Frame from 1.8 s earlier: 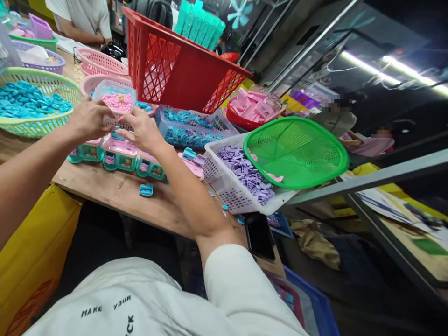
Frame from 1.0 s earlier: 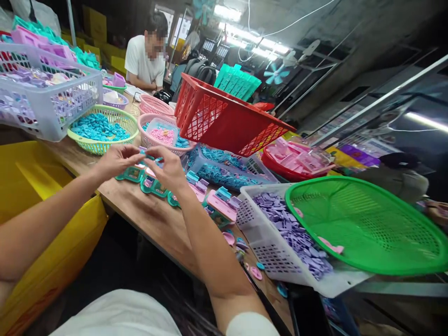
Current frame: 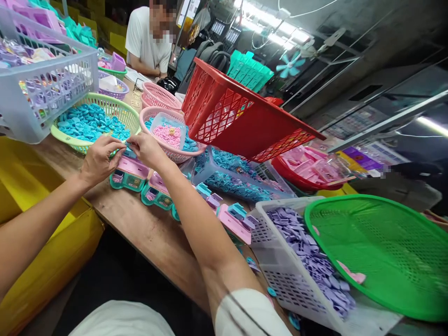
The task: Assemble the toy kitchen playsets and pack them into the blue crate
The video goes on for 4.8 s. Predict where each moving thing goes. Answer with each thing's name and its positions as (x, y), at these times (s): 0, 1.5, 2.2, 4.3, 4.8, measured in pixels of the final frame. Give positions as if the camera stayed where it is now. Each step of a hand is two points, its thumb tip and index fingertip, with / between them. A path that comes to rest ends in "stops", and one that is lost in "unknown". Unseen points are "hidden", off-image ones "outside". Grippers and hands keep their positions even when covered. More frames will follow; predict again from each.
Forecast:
left hand: (124, 150)/(127, 149) (85, 134)/(85, 135) (98, 136)/(101, 136) (105, 112)/(106, 118) unknown
right hand: (131, 145)/(125, 146) (95, 146)/(85, 150) (113, 145)/(112, 143) (108, 129)/(110, 127) (103, 128)/(108, 125)

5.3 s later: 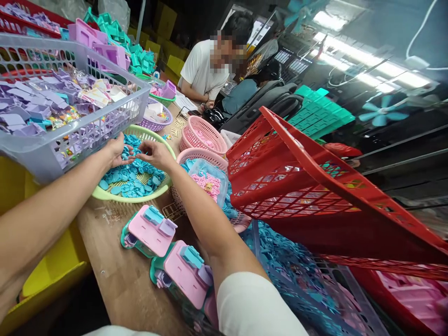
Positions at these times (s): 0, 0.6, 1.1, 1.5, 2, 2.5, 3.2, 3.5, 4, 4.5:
handful of blue plastic discs: (127, 151) (129, 147) (129, 156) (133, 156) (138, 157) outside outside outside outside outside
left hand: (121, 133)/(134, 145) (128, 131)/(133, 140) (131, 166)/(128, 161) (126, 173)/(125, 169) (136, 163)/(135, 161) (218, 289)/(215, 258) outside outside outside outside
right hand: (136, 158)/(136, 155) (140, 172)/(132, 166) (141, 168)/(134, 167) (136, 179)/(133, 171) (139, 166)/(140, 162) outside outside outside outside outside

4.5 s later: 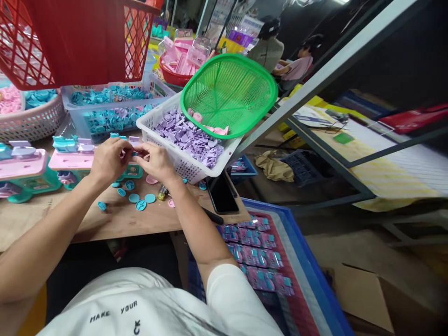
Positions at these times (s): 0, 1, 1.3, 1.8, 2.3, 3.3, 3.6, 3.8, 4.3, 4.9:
blue round toy lid: hidden hidden hidden (136, 156) (147, 154) (141, 161) (137, 161) stops
left hand: (128, 151)/(131, 153) (130, 161)/(137, 158) (131, 162)/(136, 160) (130, 169)/(139, 156) (133, 169)/(137, 153) (131, 169)/(142, 157) (122, 172)/(137, 160) (113, 191)/(121, 182) (95, 183)/(102, 180) (78, 178)/(91, 169)
right hand: (132, 157)/(128, 152) (135, 153)/(133, 153) (134, 155)/(134, 157) (149, 202)/(147, 197) (148, 160)/(144, 159) (146, 161)/(137, 157) (146, 168)/(138, 161) (128, 196)/(126, 190) (105, 181)/(102, 179) (86, 169)/(87, 172)

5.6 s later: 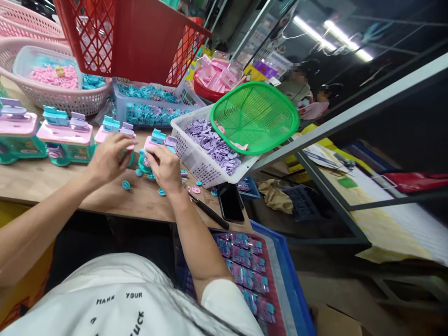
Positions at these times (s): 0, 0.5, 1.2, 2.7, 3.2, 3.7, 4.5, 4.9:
blue round toy lid: hidden hidden hidden (138, 172) (138, 175) hidden hidden (76, 134)
left hand: (130, 154)/(139, 147) (113, 146)/(124, 137) (117, 162)/(127, 149) (103, 173)/(111, 168) (142, 183)/(138, 177) (69, 128)/(76, 133) (67, 136)/(73, 138) (109, 168)/(117, 161)
right hand: (143, 153)/(139, 154) (126, 138)/(124, 139) (124, 157)/(124, 152) (136, 177)/(134, 171) (139, 177)/(135, 172) (84, 133)/(80, 134) (77, 137)/(78, 141) (135, 173)/(133, 172)

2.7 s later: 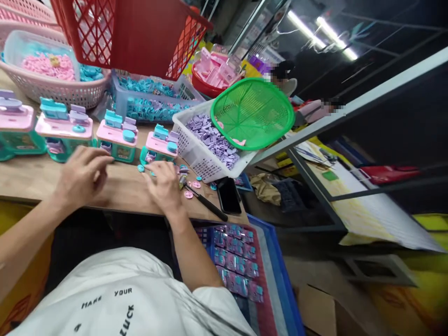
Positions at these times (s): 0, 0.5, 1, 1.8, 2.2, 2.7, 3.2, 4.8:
blue round toy lid: (141, 168) (141, 171) hidden hidden (77, 132) stops
pink and teal toy kitchen playset: (15, 131) (15, 131) (15, 131) (15, 131) (15, 131) (15, 131) (10, 136) outside
left hand: (107, 170)/(116, 165) (147, 179)/(141, 174) (71, 124)/(77, 129) (68, 132)/(73, 134) (113, 164)/(120, 158) (124, 182)/(127, 184) (19, 129)/(14, 127) (44, 149)/(31, 129)
right hand: (139, 174)/(137, 168) (143, 174)/(138, 169) (84, 129)/(80, 129) (78, 133)/(78, 137) (137, 169)/(135, 169) (141, 187)/(139, 187) (141, 176)/(141, 182) (102, 158)/(99, 156)

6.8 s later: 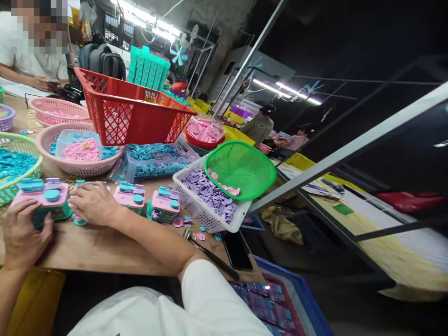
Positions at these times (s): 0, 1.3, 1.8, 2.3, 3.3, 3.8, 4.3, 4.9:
handful of pink toy dishes: hidden hidden hidden hidden (226, 172) (223, 173) (251, 171) (168, 231)
right hand: (71, 208)/(71, 206) (194, 204)/(189, 204) (243, 185)/(239, 181) (231, 184)/(234, 186) (229, 181)/(227, 181) (232, 175)/(231, 180) (252, 169)/(251, 174) (204, 230)/(195, 227)

